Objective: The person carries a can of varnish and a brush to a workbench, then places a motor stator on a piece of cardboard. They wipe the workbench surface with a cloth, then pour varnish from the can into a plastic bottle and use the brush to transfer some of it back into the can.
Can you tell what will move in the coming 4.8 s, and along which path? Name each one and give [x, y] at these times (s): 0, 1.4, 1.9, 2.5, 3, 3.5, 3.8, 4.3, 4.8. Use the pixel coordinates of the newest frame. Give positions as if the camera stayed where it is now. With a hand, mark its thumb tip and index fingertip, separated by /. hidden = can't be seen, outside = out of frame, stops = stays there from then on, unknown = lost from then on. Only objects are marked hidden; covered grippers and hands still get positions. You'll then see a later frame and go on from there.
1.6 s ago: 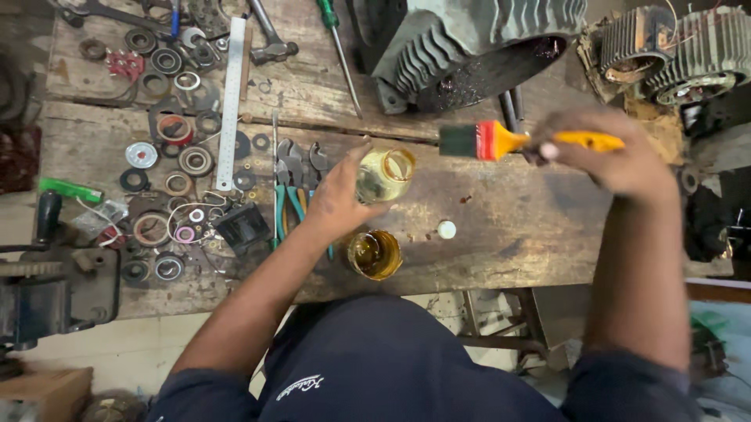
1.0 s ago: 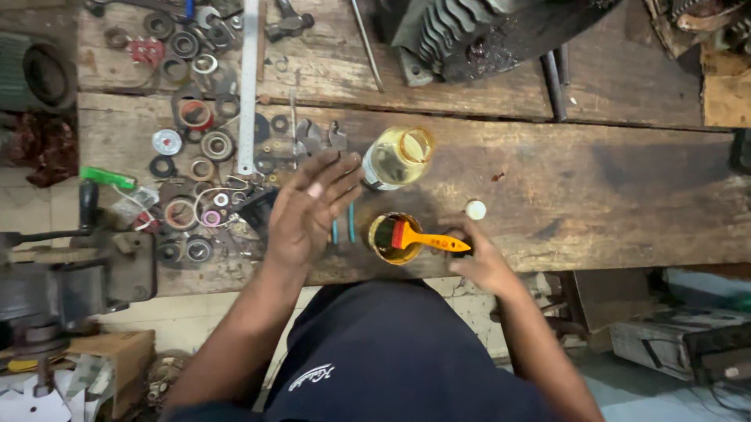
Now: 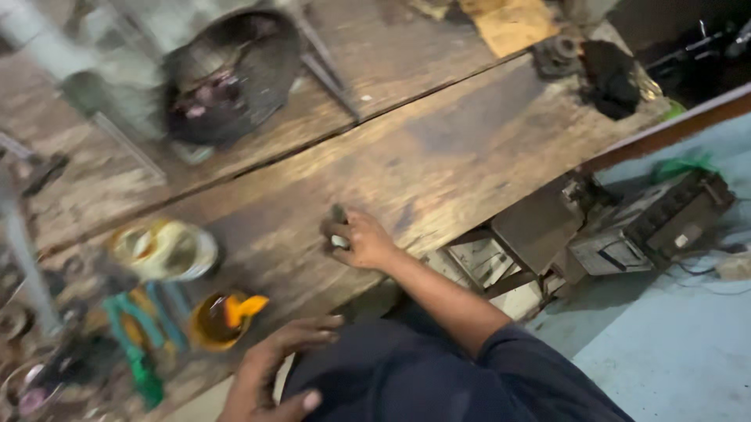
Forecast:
orange-handled paintbrush: [239, 309] [239, 309] [239, 309] [239, 309] [239, 309] [239, 309] [239, 309] [268, 252] [267, 252]
open varnish can: [219, 321] [219, 321] [219, 321] [219, 321] [219, 321] [219, 321] [233, 299] [293, 269] [294, 257]
clear plastic bottle: [168, 250] [168, 250] [168, 250] [179, 218] [177, 226] [174, 232] stops
white bottle cap: [340, 241] [440, 91] [163, 189] [131, 218] stops
left hand: [319, 390]/[325, 334] [363, 175]/[384, 128] [104, 315]/[96, 307] [214, 235]/[138, 197] [219, 240]/[138, 202] [210, 275]/[141, 253] [271, 317]/[203, 290] [317, 304]/[278, 294] [242, 296]/[206, 299]
right hand: [337, 248]/[330, 225] [454, 97]/[446, 79] [190, 192]/[170, 170] [172, 217]/[132, 205] [195, 254]/[142, 208] [313, 181]/[309, 167] [351, 243]/[349, 233] [329, 295]/[318, 248] [310, 278]/[304, 228]

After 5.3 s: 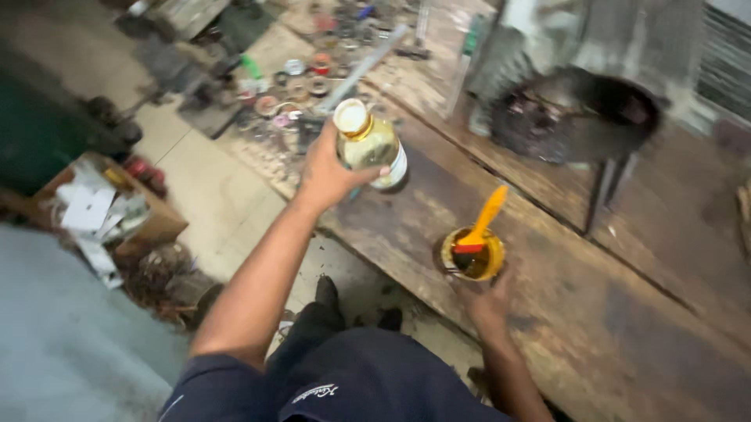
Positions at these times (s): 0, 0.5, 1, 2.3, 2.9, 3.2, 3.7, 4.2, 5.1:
orange-handled paintbrush: [481, 226] [264, 45] outside outside outside outside outside outside outside
open varnish can: [471, 254] [271, 104] outside outside outside outside outside outside outside
clear plastic bottle: [372, 149] [19, 138] outside outside outside outside outside outside outside
white bottle cap: [351, 115] outside outside outside outside outside outside outside outside
left hand: [382, 171]/[348, 114] [69, 169]/[8, 98] outside outside outside outside outside outside outside
right hand: [448, 277]/[497, 254] [292, 149]/[322, 83] outside outside outside outside outside outside outside

